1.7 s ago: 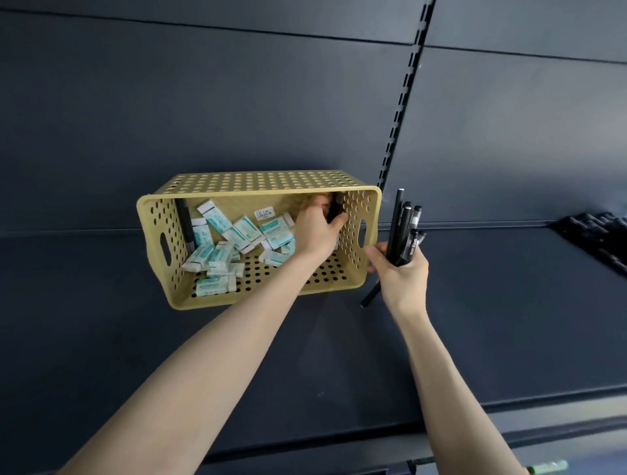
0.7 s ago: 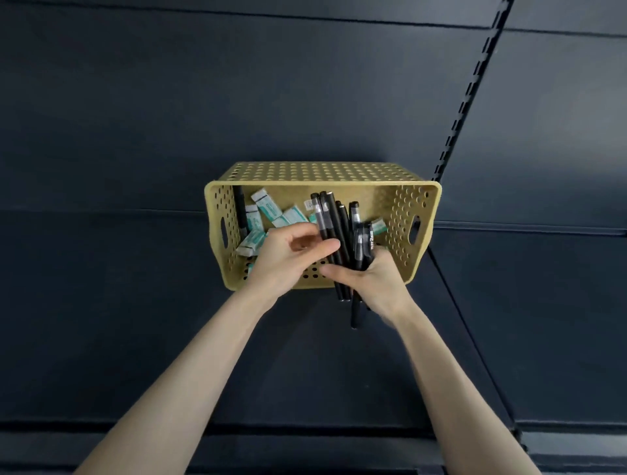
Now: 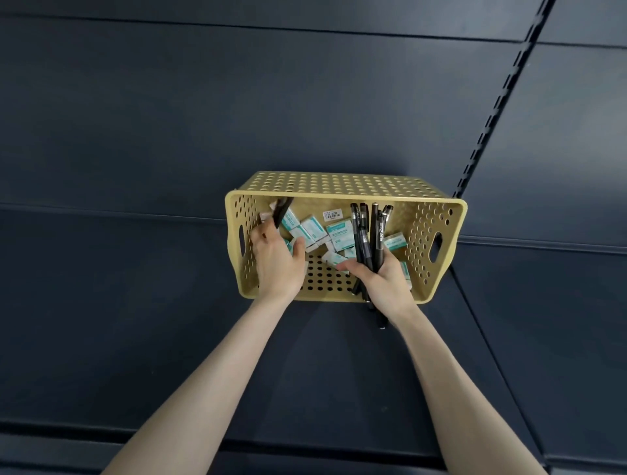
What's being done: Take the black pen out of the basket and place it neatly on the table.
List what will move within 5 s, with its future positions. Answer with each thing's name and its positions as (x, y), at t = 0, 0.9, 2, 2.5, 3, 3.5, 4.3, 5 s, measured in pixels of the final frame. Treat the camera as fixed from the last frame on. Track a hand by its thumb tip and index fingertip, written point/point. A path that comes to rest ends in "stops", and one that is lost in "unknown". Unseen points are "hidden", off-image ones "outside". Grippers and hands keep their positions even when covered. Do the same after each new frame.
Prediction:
bunch of black pens: (370, 250) (364, 250) (359, 269) (333, 280) (341, 282) (622, 363) outside outside
pair of black pens: (279, 214) (311, 236) (336, 279) hidden hidden hidden hidden hidden
left hand: (299, 234)/(267, 212) (299, 240)/(284, 233) (332, 285)/(346, 294) (351, 263)/(346, 243) (375, 286)/(371, 282) outside outside outside
right hand: (344, 259)/(346, 251) (339, 259)/(345, 269) (333, 272)/(330, 275) (310, 298)/(311, 294) (316, 314)/(316, 303) (602, 384)/(586, 393) outside outside

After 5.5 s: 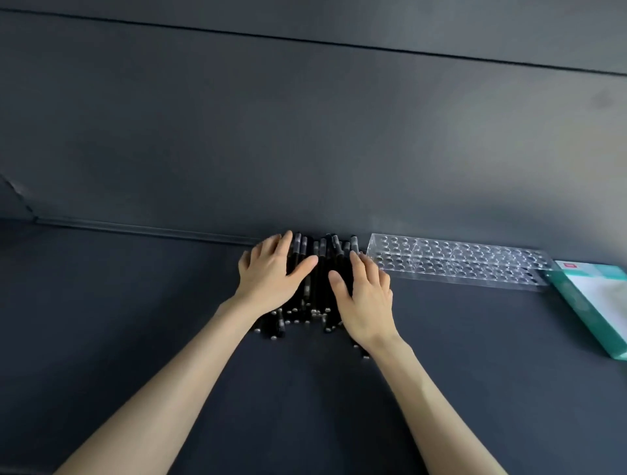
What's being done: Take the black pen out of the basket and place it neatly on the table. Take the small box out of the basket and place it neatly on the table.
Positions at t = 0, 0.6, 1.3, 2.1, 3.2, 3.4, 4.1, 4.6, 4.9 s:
left hand: (312, 254)/(287, 226) (288, 260)/(281, 248) outside outside outside outside outside outside outside
right hand: (333, 271)/(351, 246) (334, 261)/(339, 250) outside outside outside outside outside outside outside

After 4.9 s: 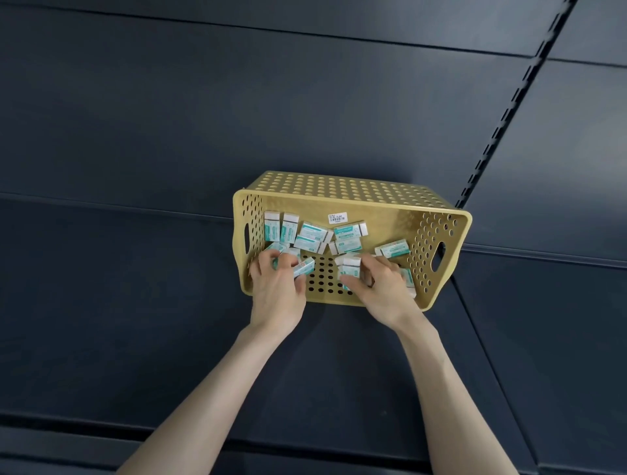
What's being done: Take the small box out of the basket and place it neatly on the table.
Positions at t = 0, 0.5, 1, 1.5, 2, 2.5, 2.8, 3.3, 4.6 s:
stack of small white-teal boxes: (303, 267) (305, 267) (312, 268) (324, 280) (318, 271) (310, 278) (313, 275) (437, 323) hidden
stack of small white-teal boxes: (349, 267) (348, 271) (343, 271) (358, 275) (357, 276) (352, 279) (351, 279) (485, 334) hidden
left hand: (298, 272)/(293, 259) (309, 270)/(299, 265) (314, 268)/(302, 246) (329, 284)/(323, 276) (323, 277)/(319, 244) (312, 279)/(313, 253) (315, 278)/(313, 256) (443, 319)/(437, 308) unknown
right hand: (340, 275)/(347, 266) (341, 280)/(348, 284) (338, 273)/(340, 248) (347, 278)/(352, 257) (347, 279)/(350, 257) (344, 283)/(345, 258) (340, 282)/(343, 260) (482, 324)/(480, 313) unknown

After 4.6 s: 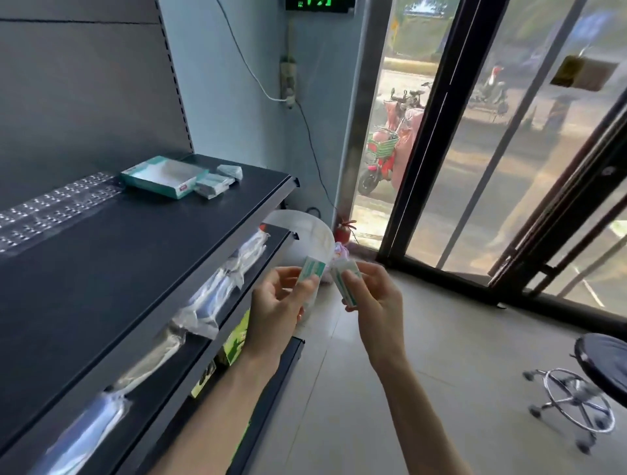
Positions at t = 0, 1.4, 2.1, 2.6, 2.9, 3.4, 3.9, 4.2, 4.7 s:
stack of small white-teal boxes: (311, 274) (199, 183) (208, 180) (217, 172) (223, 165) hidden hidden hidden hidden
stack of small white-teal boxes: (346, 279) (228, 173) (229, 171) (232, 169) (232, 169) hidden hidden hidden hidden
left hand: (317, 275)/(308, 269) (196, 183)/(188, 201) (205, 183)/(180, 186) (206, 171)/(191, 178) (163, 254)/(139, 272) unknown
right hand: (344, 271)/(342, 264) (232, 158)/(233, 170) (229, 161)/(223, 156) (214, 160)/(206, 160) (162, 228)/(149, 231) outside unknown

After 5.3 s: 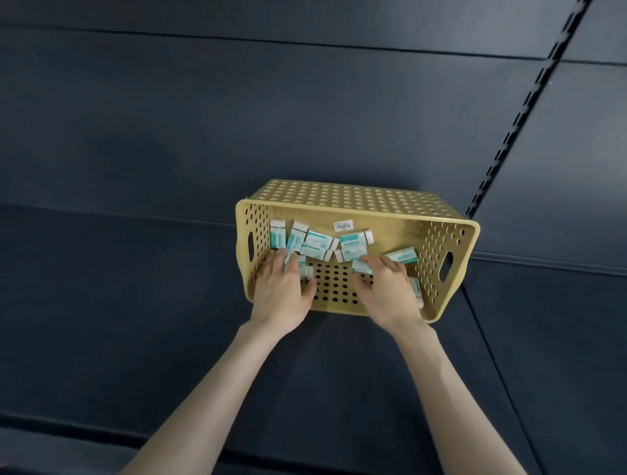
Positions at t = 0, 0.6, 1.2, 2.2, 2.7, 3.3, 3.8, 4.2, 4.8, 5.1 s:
stack of small white-teal boxes: hidden hidden (312, 271) (316, 274) (314, 280) (309, 284) (311, 284) (311, 286) (310, 281) (353, 287)
stack of small white-teal boxes: hidden hidden hidden (358, 273) (348, 290) (348, 283) (360, 268) (350, 269) (357, 273) (392, 295)
left hand: (313, 273)/(293, 246) (321, 261)/(300, 223) (328, 274)/(318, 243) (323, 280)/(316, 263) (321, 280)/(313, 267) (319, 288)/(315, 272) (320, 290)/(314, 273) (321, 291)/(316, 271) (319, 288)/(316, 270) (360, 283)/(355, 280)
right hand: (355, 272)/(362, 254) (357, 266)/(375, 242) (351, 262)/(373, 233) (346, 275)/(360, 267) (337, 280)/(350, 280) (341, 279)/(342, 255) (351, 269)/(354, 255) (341, 269)/(344, 258) (346, 273)/(354, 272) (390, 279)/(386, 280)

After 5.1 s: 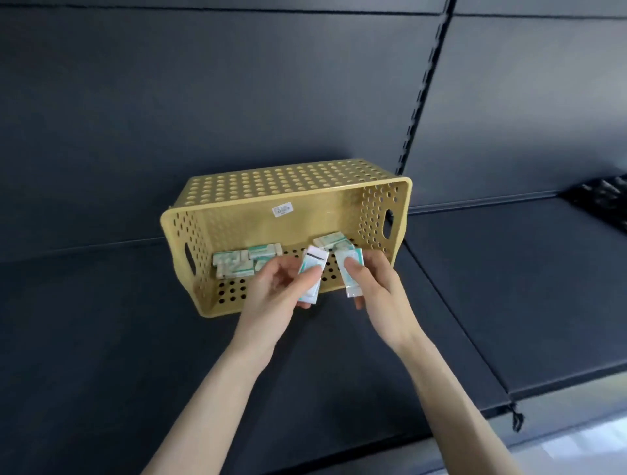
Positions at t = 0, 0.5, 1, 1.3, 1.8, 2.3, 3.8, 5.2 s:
stack of small white-teal boxes: (312, 273) (595, 369) outside outside outside outside outside hidden
stack of small white-teal boxes: (351, 270) outside outside outside outside outside outside hidden
left hand: (318, 268)/(312, 266) (613, 363)/(591, 357) outside outside outside outside outside outside
right hand: (345, 256)/(342, 257) outside/(622, 361) outside outside outside outside outside outside

